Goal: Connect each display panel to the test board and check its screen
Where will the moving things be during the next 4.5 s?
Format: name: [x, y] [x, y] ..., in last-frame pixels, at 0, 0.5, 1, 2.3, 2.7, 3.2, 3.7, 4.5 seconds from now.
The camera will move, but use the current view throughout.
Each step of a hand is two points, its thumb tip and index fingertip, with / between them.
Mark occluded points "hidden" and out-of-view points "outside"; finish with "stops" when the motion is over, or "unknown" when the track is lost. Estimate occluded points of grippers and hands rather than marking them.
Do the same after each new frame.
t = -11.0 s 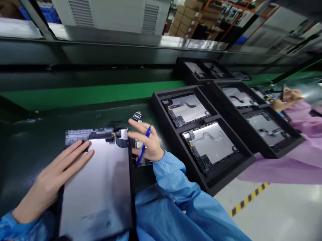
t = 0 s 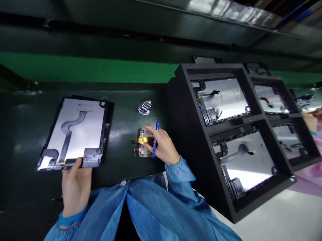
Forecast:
tablet display panel: [75, 133] [98, 133] [98, 133] [98, 133] [98, 133] [98, 133] [98, 133] [95, 133]
blue pen: [155, 139] [157, 148] [140, 145] [144, 155] [144, 156] [144, 156] [143, 157] [125, 160]
test board with orange flex cable: [149, 143] [148, 143] [149, 144] [150, 142] [151, 142] [151, 142] [150, 142] [137, 148]
left hand: [87, 156]/[77, 151] [99, 172]/[110, 171] unknown
right hand: [143, 144]/[144, 128] [143, 157]/[142, 147] [128, 162]/[123, 133] [125, 151]/[128, 158] [125, 151]/[128, 158] [126, 150]/[129, 157] [123, 155]/[126, 158] [103, 153]/[114, 159]

